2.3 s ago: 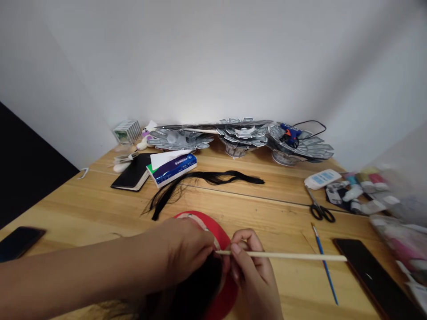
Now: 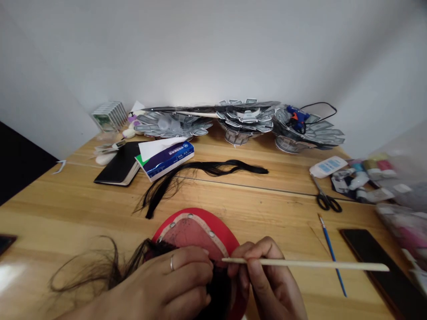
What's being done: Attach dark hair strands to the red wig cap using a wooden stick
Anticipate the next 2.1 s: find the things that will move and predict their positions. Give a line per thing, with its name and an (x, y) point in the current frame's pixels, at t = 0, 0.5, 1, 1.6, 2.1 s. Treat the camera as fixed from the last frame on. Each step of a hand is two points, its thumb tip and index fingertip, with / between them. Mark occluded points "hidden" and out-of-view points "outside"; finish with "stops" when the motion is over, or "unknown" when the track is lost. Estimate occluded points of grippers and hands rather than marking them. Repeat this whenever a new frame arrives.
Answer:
long wooden stick: (305, 264) (330, 285) (286, 250) (300, 263) (293, 258)
dark wig hair strands: (215, 289) (216, 292) (212, 300) (210, 302) (210, 304)
left hand: (206, 296)/(205, 299) (205, 295)/(207, 301) (205, 280)/(221, 292) (198, 273)/(212, 293) (197, 274)/(209, 297)

